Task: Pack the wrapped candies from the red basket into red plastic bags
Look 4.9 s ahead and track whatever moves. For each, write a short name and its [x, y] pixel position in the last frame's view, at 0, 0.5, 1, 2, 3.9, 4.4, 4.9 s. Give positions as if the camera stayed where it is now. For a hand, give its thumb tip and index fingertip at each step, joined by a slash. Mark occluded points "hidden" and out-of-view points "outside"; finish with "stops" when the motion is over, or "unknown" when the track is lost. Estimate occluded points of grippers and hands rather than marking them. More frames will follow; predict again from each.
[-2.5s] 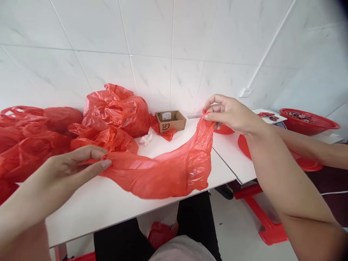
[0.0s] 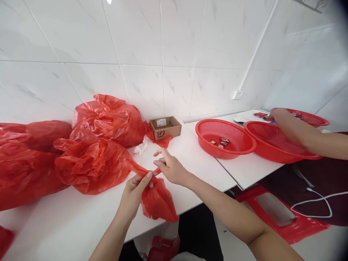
red plastic bag: [158, 198] [155, 189] [155, 199] [160, 199] hidden hidden hidden
red plastic mesh basket: [225, 138] [228, 135] [202, 148] [197, 153] stops
left hand: [152, 173]/[155, 180] [147, 186]/[145, 185] [144, 191]/[141, 189] [155, 204]/[148, 207] unknown
right hand: [155, 162]/[153, 158] [200, 151]/[201, 143] [196, 173]/[187, 167] [172, 198]/[169, 203] [163, 202]/[163, 205] [163, 209]/[161, 211] [162, 210]/[160, 212]

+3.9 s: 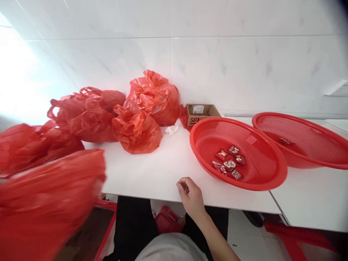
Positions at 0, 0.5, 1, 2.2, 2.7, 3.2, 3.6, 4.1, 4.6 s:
red plastic bag: hidden hidden hidden hidden [116, 151] [161, 174] [167, 187] [182, 197] [173, 192]
right hand: [179, 184]/[178, 186] [177, 189]/[175, 190] [176, 189]/[174, 190] [152, 165]/[154, 155] [138, 146]/[138, 144] [181, 167]/[179, 166] [185, 178]/[186, 167] [209, 197]/[207, 182] [180, 199]/[176, 189]

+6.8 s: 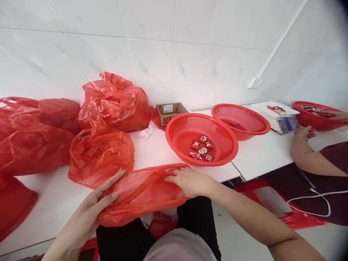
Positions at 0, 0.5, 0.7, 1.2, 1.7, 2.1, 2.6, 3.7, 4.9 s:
red plastic bag: [146, 193] [163, 192] [164, 191] [166, 191] [160, 189] [166, 186] stops
red candy packet with white edges: [196, 156] [193, 153] [194, 145] [174, 159] [164, 181] [169, 182] stops
dark red patterned candy packet: [209, 157] [209, 157] [209, 157] [209, 157] [209, 157] [206, 156] [201, 154] [156, 185] [156, 185]
red and white wrapped candy: hidden hidden hidden hidden hidden hidden [206, 143] [200, 150] [153, 183]
left hand: [119, 188]/[123, 173] [136, 189]/[136, 172] [137, 188]/[137, 172] [140, 185]/[139, 170] [141, 184]/[139, 169] [140, 183]/[135, 163] [142, 183]/[137, 163] [143, 185]/[137, 165] [136, 192]/[132, 173]
right hand: [178, 199]/[162, 182] [197, 160]/[193, 156] [190, 151]/[191, 145] [174, 150]/[166, 146] [176, 188]/[163, 191] [193, 156]/[184, 152] [207, 161]/[205, 161] [204, 158]/[200, 151] [191, 141]/[186, 136]

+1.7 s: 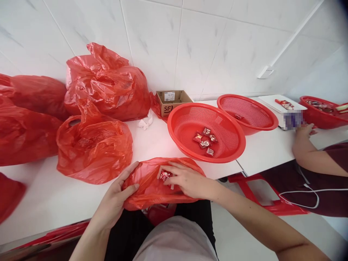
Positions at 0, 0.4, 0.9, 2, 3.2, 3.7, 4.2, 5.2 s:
red plastic bag: [160, 184] [168, 182] stops
dark red patterned candy packet: [210, 152] [208, 150] [205, 148] [161, 190] [161, 190] [161, 190] [161, 190] hidden
red and white wrapped candy: hidden hidden [211, 137] [203, 143] [154, 179] [154, 179] hidden hidden
red and gold wrapped candy: [198, 137] [198, 137] [198, 137] [198, 137] [198, 137] [191, 132] [153, 171] [156, 174]
red candy packet with white emblem: [207, 131] [207, 131] [207, 131] [207, 131] [207, 131] [207, 131] [207, 131] [186, 141]
left hand: [140, 180]/[138, 163] [139, 178]/[134, 157] [142, 178]/[136, 157] [142, 181]/[135, 158] [135, 189]/[130, 168] [139, 188]/[132, 166] [139, 186]/[130, 165] [134, 190]/[127, 166]
right hand: [177, 183]/[164, 186] [199, 152]/[190, 147] [211, 156]/[208, 156] [207, 153]/[203, 145] [195, 134]/[190, 128] [192, 136]/[187, 135] [165, 186]/[149, 180] [189, 134]/[180, 128]

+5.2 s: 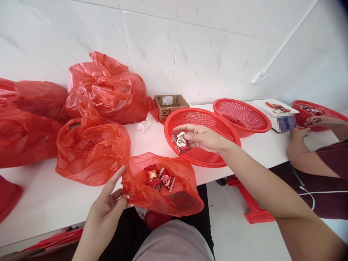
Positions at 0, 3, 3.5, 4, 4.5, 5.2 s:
red plastic bag: [162, 184] [131, 252] outside [146, 233] [140, 196] [163, 199]
right hand: [184, 136]/[176, 130] [199, 224]/[172, 206] outside [148, 162]/[131, 145] [159, 190]/[158, 180] [170, 161]/[169, 167]

